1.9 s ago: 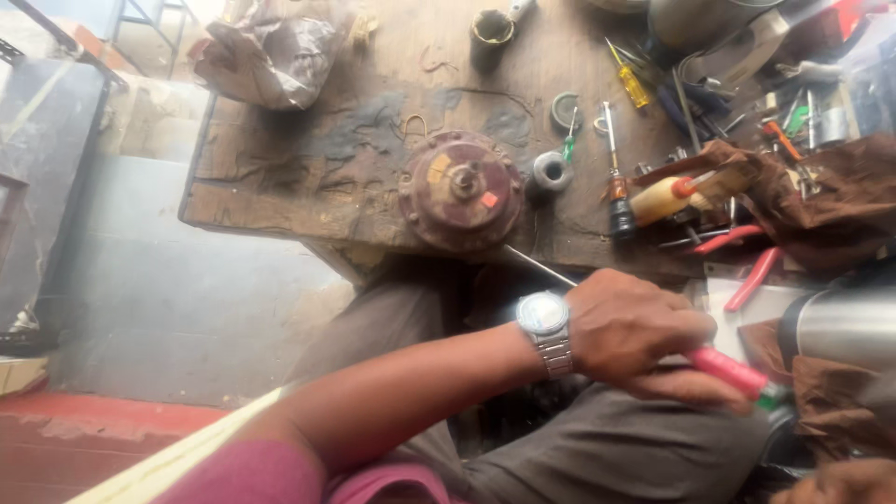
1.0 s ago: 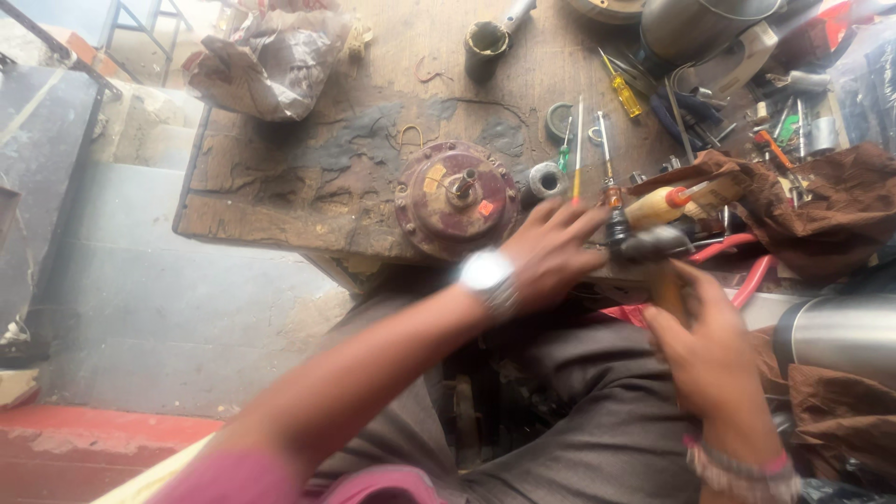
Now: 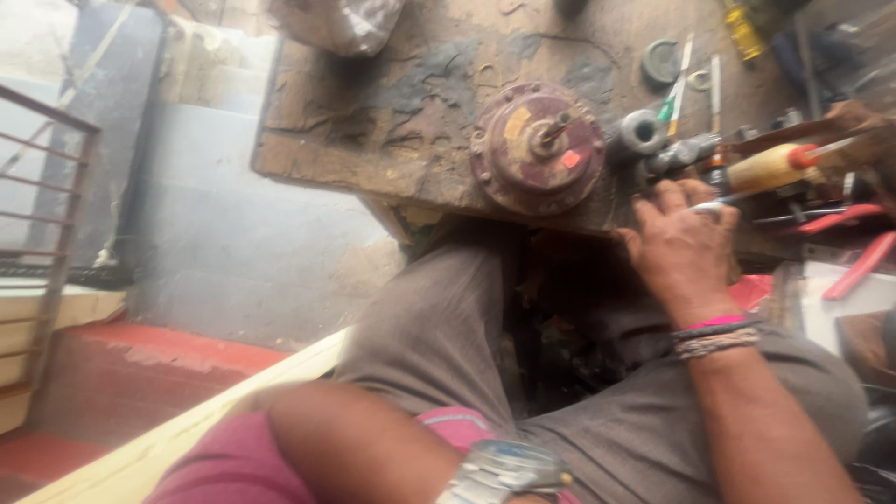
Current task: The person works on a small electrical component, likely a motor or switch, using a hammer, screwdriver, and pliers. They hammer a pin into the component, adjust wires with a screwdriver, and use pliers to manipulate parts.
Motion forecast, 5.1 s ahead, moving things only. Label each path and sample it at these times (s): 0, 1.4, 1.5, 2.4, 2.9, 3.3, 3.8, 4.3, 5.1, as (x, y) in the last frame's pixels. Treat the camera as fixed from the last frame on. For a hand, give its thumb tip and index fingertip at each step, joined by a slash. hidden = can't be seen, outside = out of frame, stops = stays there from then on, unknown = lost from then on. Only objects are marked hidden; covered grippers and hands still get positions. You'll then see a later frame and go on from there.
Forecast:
wooden-handled hammer: (689, 182) hidden hidden (690, 138) stops
round maroon fan motor: (538, 150) (538, 150) (541, 150) (579, 163) (567, 154) stops
small cream plastic clamp: outside outside outside outside outside outside (489, 126) stops
left hand: (640, 399)/(623, 375) (509, 202)/(464, 147) (540, 215)/(495, 124) (579, 215)/(572, 118) (462, 42)/(468, 19) outside/(435, 2) (467, 147)/(465, 118) (437, 94)/(433, 98) (496, 153)/(484, 132)
right hand: (622, 238)/(637, 209) (622, 151)/(623, 112) (629, 137)/(634, 97) (644, 155)/(642, 117) (642, 152)/(647, 115) (643, 150)/(646, 118) (646, 157)/(645, 128) (641, 139)/(642, 112) (602, 171)/(598, 152)

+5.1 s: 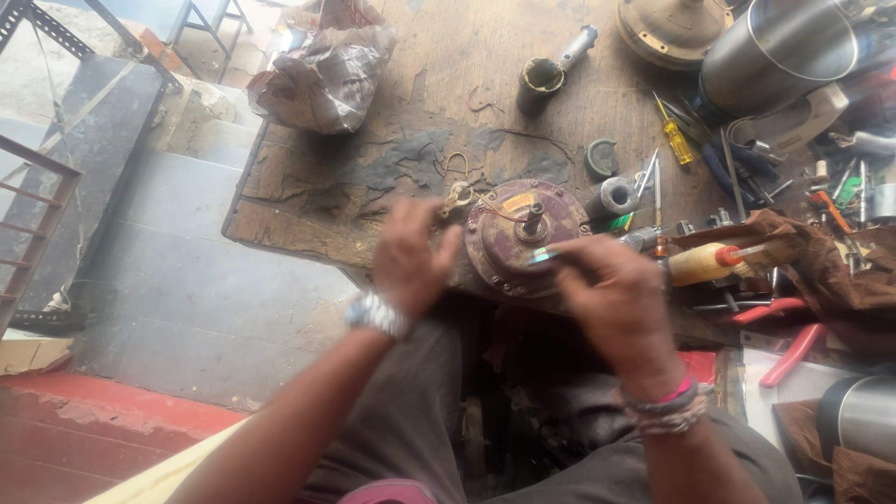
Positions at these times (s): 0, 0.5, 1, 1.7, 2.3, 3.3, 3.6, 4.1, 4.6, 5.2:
wooden-handled hammer: (643, 255) (643, 255) (643, 255) (643, 255) (643, 255) (643, 255) (643, 255) (643, 255) (630, 274) (773, 184)
small cream plastic clamp: (456, 199) (460, 224) (497, 269) (554, 254) (538, 222) (528, 223) (541, 224) stops
left hand: (457, 229)/(447, 208) (451, 233)/(455, 239) (473, 283)/(491, 296) (528, 234)/(507, 205) (539, 211)/(530, 208) (529, 240)/(537, 193) (523, 236)/(531, 198) stops
right hand: (556, 263)/(553, 244) (552, 265)/(545, 252) (509, 296)/(503, 282) (569, 266)/(575, 243) (548, 236)/(550, 216) (544, 230)/(547, 208) (549, 233)/(552, 206) (645, 266)/(655, 249) (614, 270)/(647, 264) (763, 232)/(787, 189)

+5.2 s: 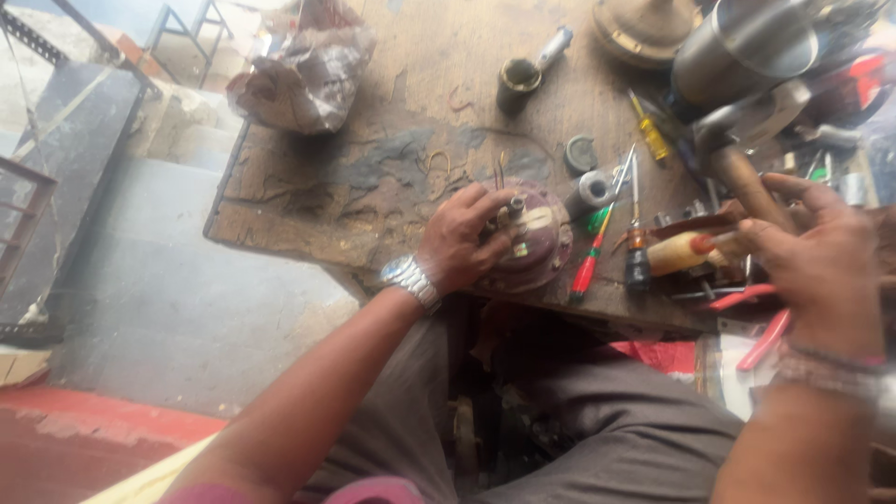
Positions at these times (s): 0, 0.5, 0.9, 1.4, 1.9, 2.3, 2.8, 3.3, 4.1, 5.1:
wooden-handled hammer: (742, 175) (706, 230) stops
small yellow screwdriver: (648, 130) (648, 130) (649, 112) (554, 257) (560, 271) (558, 270) (555, 271) (547, 266) stops
right hand: (736, 224)/(757, 183) (699, 129)/(701, 130) (639, 138)/(648, 140) (564, 274)/(572, 257) (551, 273)/(563, 259) (551, 272)/(560, 261) (551, 273)/(560, 262) (547, 260)/(554, 277) (532, 259)/(548, 260) (536, 263)/(544, 265)

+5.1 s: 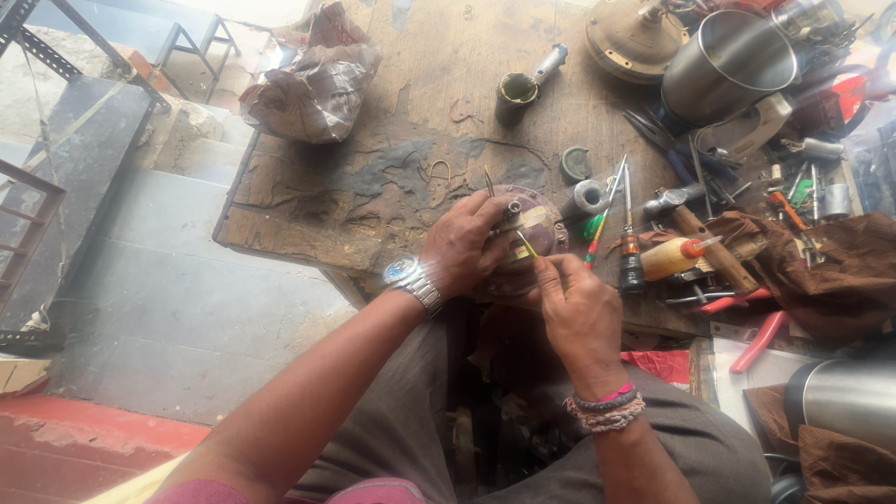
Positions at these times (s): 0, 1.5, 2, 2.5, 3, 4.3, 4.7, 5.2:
small yellow screwdriver: (539, 260) (541, 263) (534, 256) (531, 258) (534, 259) (622, 248) (600, 249) (580, 216)
left hand: (515, 237)/(510, 203) (514, 238)/(512, 204) (515, 238)/(515, 204) (513, 239)/(514, 204) (514, 237)/(517, 199) (424, 285)/(423, 265) (501, 198)/(476, 215) (439, 172)/(442, 168)
right hand: (535, 263)/(543, 266) (531, 265)/(544, 255) (528, 275)/(537, 251) (526, 274)/(536, 250) (526, 267)/(530, 248) (620, 274)/(630, 260) (561, 252)/(576, 233) (537, 217)/(536, 200)

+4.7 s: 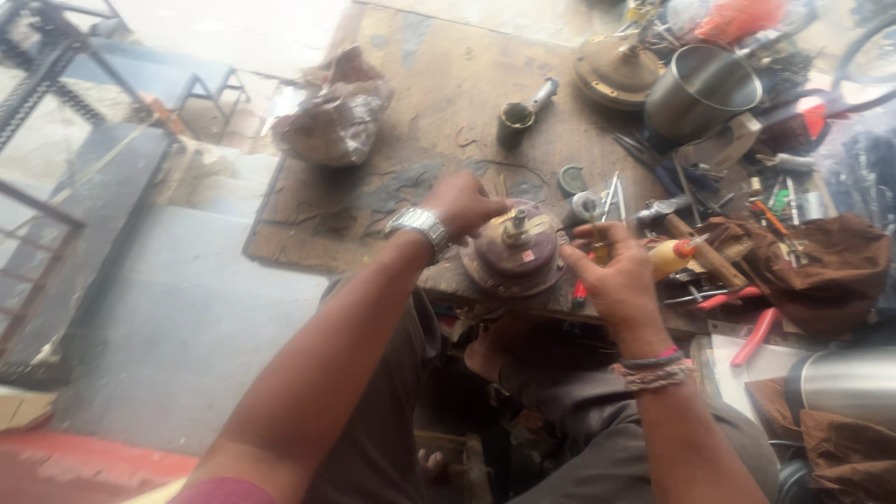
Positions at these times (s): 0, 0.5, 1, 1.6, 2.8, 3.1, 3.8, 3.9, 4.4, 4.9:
small yellow screwdriver: (599, 245) (580, 217) (620, 205) (613, 202) (614, 230) (561, 261) (553, 236) (553, 236) (759, 162) hidden
left hand: (510, 204)/(487, 221) (452, 185)/(455, 182) (521, 121)/(513, 129) (491, 145)/(488, 165) (483, 131)/(483, 136) (499, 181)/(494, 181) (499, 175)/(485, 174) (502, 175)/(485, 170) (492, 158)/(482, 159) (490, 157)/(481, 159)
right hand: (566, 249)/(577, 233) (543, 220)/(541, 206) (592, 212)/(593, 202) (583, 217)/(584, 203) (579, 233)/(582, 227) (539, 267)/(554, 272) (538, 246)/(545, 237) (539, 247)/(549, 238) (747, 170)/(752, 156) (711, 179)/(723, 165)

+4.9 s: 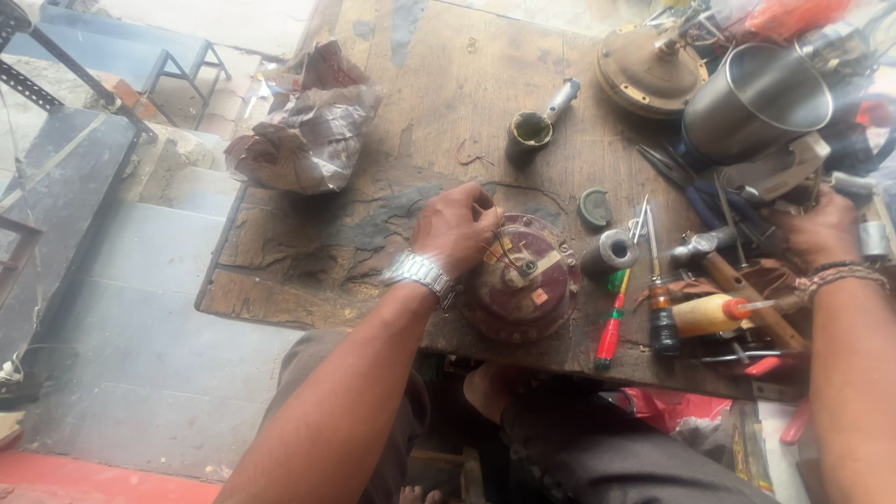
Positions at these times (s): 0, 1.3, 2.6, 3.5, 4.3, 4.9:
small yellow screwdriver: hidden (612, 294) (682, 268) (571, 293) (565, 288) (622, 294)
white cylindrical capacitor with wires: hidden (563, 246) hidden (529, 249) (534, 247) (519, 246)
left hand: (498, 211)/(486, 209) (536, 224)/(538, 234) (537, 171)/(543, 169) (533, 227)/(528, 221) (539, 248)/(530, 235) (520, 221)/(486, 244)
right hand: (765, 214)/(782, 197) (563, 283)/(589, 253) (638, 258)/(643, 246) (548, 309)/(562, 275) (544, 309)/(555, 271) (577, 305)/(596, 269)

